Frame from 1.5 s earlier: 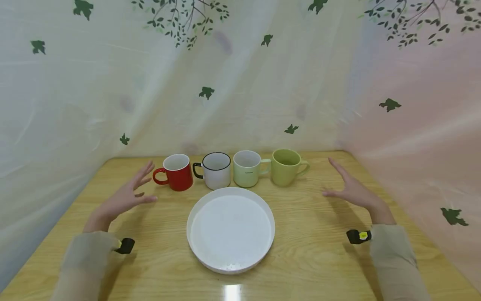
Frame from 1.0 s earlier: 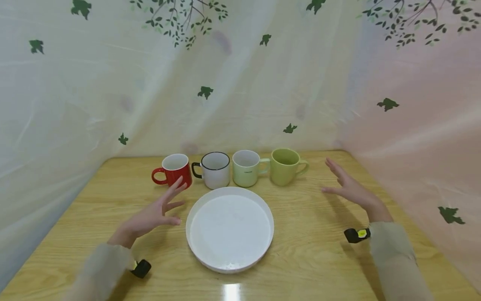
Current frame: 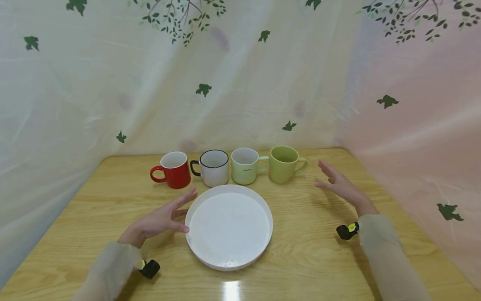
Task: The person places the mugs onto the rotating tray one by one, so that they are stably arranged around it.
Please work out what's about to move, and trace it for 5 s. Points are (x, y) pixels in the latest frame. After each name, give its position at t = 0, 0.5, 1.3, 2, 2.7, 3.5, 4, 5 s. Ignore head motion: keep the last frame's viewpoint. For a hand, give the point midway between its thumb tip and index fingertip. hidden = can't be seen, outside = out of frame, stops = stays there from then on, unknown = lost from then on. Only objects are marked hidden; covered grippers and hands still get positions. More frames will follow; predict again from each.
right hand: (318, 171) (311, 164) (303, 159) (302, 163) (299, 162) (298, 164) (301, 166) (303, 165)

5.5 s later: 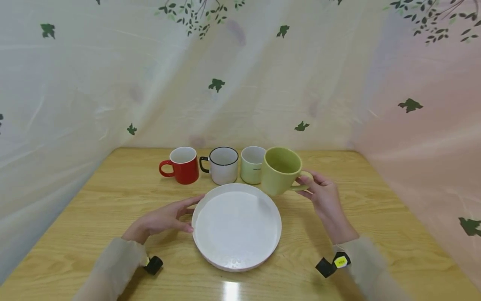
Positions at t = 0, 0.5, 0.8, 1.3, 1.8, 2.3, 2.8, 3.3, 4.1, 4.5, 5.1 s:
olive green mug: (281, 171) (257, 178) (245, 181) (235, 182) (231, 184) (226, 187) (228, 186) (230, 186) (233, 185) (233, 186) (227, 186)
right hand: (303, 173) (280, 179) (267, 180) (257, 179) (251, 180) (248, 183) (249, 183) (251, 181) (253, 176) (254, 175) (275, 160)

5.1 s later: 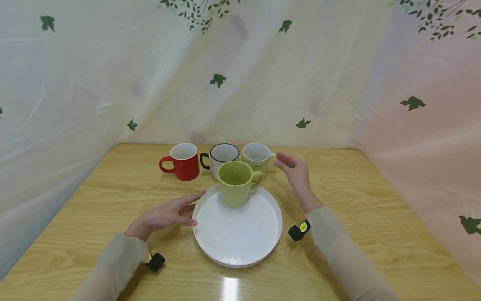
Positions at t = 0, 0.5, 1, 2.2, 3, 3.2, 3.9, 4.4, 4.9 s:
pale mint green mug: (256, 160) (256, 160) (256, 161) (256, 162) (258, 161) (262, 162) (270, 164) (271, 175) (268, 181)
right hand: (277, 157) (279, 154) (275, 154) (273, 157) (274, 160) (279, 161) (290, 163) (293, 173) (291, 180)

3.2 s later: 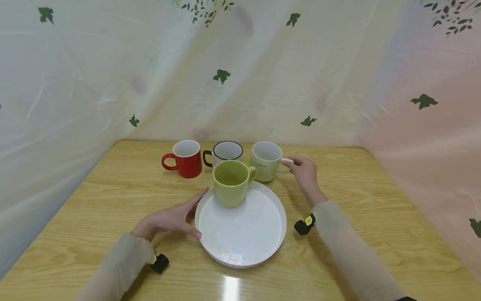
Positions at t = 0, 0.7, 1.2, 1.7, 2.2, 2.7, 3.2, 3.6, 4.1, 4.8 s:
pale mint green mug: (266, 161) (275, 163) (277, 175) (273, 181) (270, 184) (266, 183) (262, 180) (256, 178) (250, 179) (249, 182)
right hand: (283, 160) (295, 162) (299, 172) (296, 180) (293, 182) (289, 180) (285, 176) (279, 175) (273, 175) (272, 177)

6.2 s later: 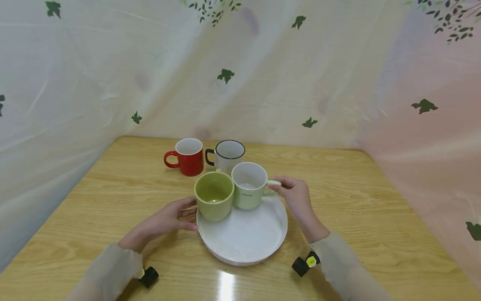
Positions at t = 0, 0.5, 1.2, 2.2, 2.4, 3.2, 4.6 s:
pale mint green mug: (249, 186) (247, 186) (249, 186) (251, 188) (250, 188) (251, 190) (259, 187)
right hand: (271, 182) (269, 183) (268, 182) (268, 183) (268, 183) (269, 179) (278, 206)

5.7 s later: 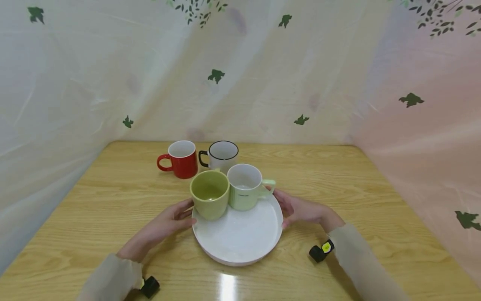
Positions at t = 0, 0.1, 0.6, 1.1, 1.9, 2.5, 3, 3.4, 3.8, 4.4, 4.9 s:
left hand: (198, 208) (198, 207) (197, 207) (199, 206) (199, 206) (187, 171) (170, 145) (169, 149) (170, 155) (170, 162) (168, 165)
right hand: (272, 206) (273, 206) (273, 210) (275, 214) (275, 220) (274, 224) unknown

